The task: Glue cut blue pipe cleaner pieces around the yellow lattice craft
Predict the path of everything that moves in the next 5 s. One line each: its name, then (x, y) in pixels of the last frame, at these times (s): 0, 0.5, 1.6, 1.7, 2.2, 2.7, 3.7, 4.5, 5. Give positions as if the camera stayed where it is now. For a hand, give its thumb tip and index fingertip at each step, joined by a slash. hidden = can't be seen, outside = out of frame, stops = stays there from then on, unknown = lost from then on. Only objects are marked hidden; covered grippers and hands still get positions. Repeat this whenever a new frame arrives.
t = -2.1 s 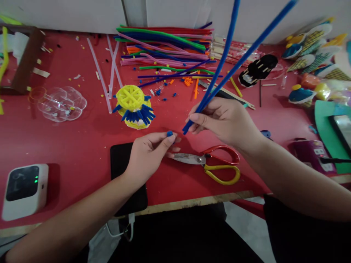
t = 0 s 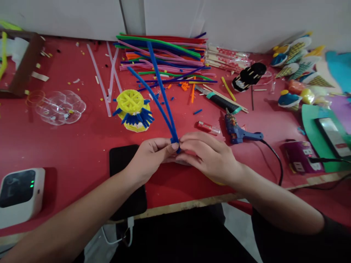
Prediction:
pair of long blue pipe cleaners: (159, 99) (173, 98) (216, 98) (227, 90) (214, 106) (217, 98) (172, 95) (177, 101) (189, 80)
bunch of short blue pipe cleaner pieces: (173, 141) (172, 139) hidden hidden (185, 160) (186, 157) hidden hidden (171, 135)
left hand: (185, 146)/(182, 150) (183, 144)/(179, 152) (183, 153)/(186, 162) (186, 153)/(186, 156) (192, 167)/(179, 159) (194, 157)/(183, 157) (185, 145)/(181, 146) (187, 147)/(182, 151) (176, 138)/(177, 141)
right hand: (181, 156)/(176, 153) (178, 149)/(175, 148) (178, 151)/(179, 150) (179, 149)/(181, 147) (190, 151)/(188, 149) (189, 150)/(188, 149) (181, 153)/(182, 152) (180, 155)/(178, 155) unknown

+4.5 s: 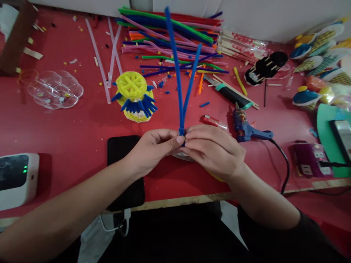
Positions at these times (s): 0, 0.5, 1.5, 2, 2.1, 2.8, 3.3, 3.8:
scissors with red and yellow handles: (188, 158) (188, 158) (227, 158) (228, 160) (228, 160) (222, 159) (219, 153) (210, 154)
pair of long blue pipe cleaners: (184, 88) (200, 63) (230, 84) (257, 91) (257, 89) (197, 112) (196, 119) (196, 119)
bunch of short blue pipe cleaner pieces: hidden (174, 127) (182, 139) (185, 143) (185, 143) (180, 142) (176, 133) (168, 124)
left hand: (192, 141)/(185, 145) (179, 130)/(180, 133) (183, 143)/(185, 146) (186, 148)/(190, 150) (186, 148)/(189, 151) (182, 148)/(183, 149) (182, 139)/(181, 140) (176, 128)/(174, 130)

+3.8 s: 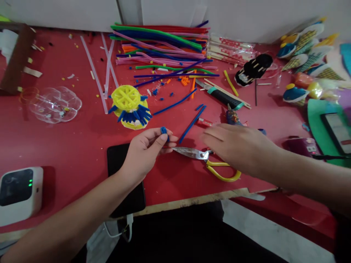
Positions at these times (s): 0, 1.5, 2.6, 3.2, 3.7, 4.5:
pair of long blue pipe cleaners: (190, 124) (187, 100) (199, 111) (202, 113) (211, 99) (210, 106)
bunch of short blue pipe cleaner pieces: (164, 131) (165, 133) (161, 131) (162, 131) (175, 141) (178, 144)
left hand: (171, 135)/(170, 137) (174, 137)/(169, 141) (166, 133)/(167, 134) (167, 133)/(169, 135) (182, 146)/(183, 145) (185, 150)/(185, 151)

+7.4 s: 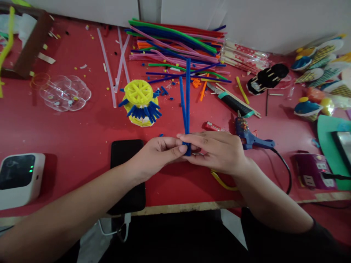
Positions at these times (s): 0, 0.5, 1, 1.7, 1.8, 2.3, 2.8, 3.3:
scissors with red and yellow handles: (217, 178) (217, 178) (217, 178) (217, 178) (217, 178) (217, 178) (217, 178) (228, 168)
pair of long blue pipe cleaners: (186, 110) (191, 102) (197, 95) (188, 106) (185, 105) (183, 101) (175, 89) (188, 97)
bunch of short blue pipe cleaner pieces: (185, 147) (186, 158) (185, 145) (188, 154) (188, 154) (183, 151) (176, 133) (176, 137)
left hand: (195, 149)/(193, 153) (197, 161)/(196, 162) (195, 149)/(193, 150) (197, 151)/(196, 154) (197, 152)/(195, 155) (194, 150)/(192, 149) (185, 134)/(183, 143) (181, 138)/(182, 147)
right hand: (184, 153)/(177, 144) (183, 166)/(176, 149) (186, 151)/(178, 142) (181, 158)/(179, 146) (180, 161)/(176, 147) (181, 156)/(175, 141) (233, 175)/(226, 172) (220, 178)/(237, 180)

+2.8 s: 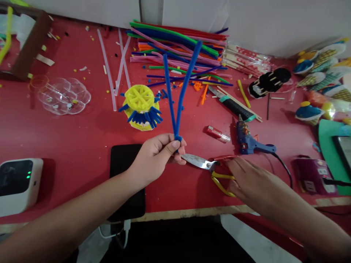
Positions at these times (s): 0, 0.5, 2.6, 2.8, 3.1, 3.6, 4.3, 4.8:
scissors with red and yellow handles: (211, 166) (230, 176) (209, 165) stops
pair of long blue pipe cleaners: (177, 95) (190, 102) (191, 119) (191, 119) (191, 119) (183, 120) (195, 116) (185, 126)
bunch of short blue pipe cleaner pieces: (178, 140) (177, 142) (171, 138) (169, 136) (167, 134) (167, 136) (181, 148) (180, 152)
left hand: (187, 141)/(185, 149) (182, 144)/(183, 153) (178, 136)/(177, 142) (175, 135)/(177, 142) (173, 133)/(174, 139) (174, 134)/(176, 141) (188, 143)/(184, 151) (185, 146)/(187, 153)
right hand: (233, 179)/(226, 176) (221, 184)/(238, 185) (226, 177)/(219, 169) unknown

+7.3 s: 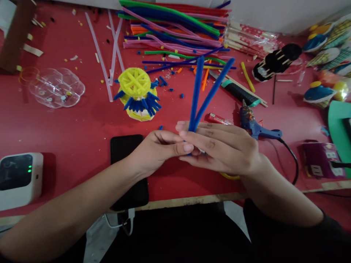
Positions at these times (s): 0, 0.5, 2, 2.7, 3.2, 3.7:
scissors with red and yellow handles: (226, 175) (226, 175) (226, 175) (237, 146) (231, 157) (231, 159)
pair of long blue pipe cleaners: (202, 102) (201, 102) (194, 91) (197, 103) (207, 115) (205, 118)
bunch of short blue pipe cleaner pieces: (189, 152) (186, 137) (181, 128) (180, 131) (185, 138) (186, 140)
left hand: (200, 150)/(196, 148) (198, 144)/(194, 141) (187, 131)/(187, 135) (184, 134)/(184, 140) (190, 143)/(186, 153) (188, 145)/(187, 154)
right hand: (183, 155)/(177, 142) (185, 145)/(179, 133) unknown

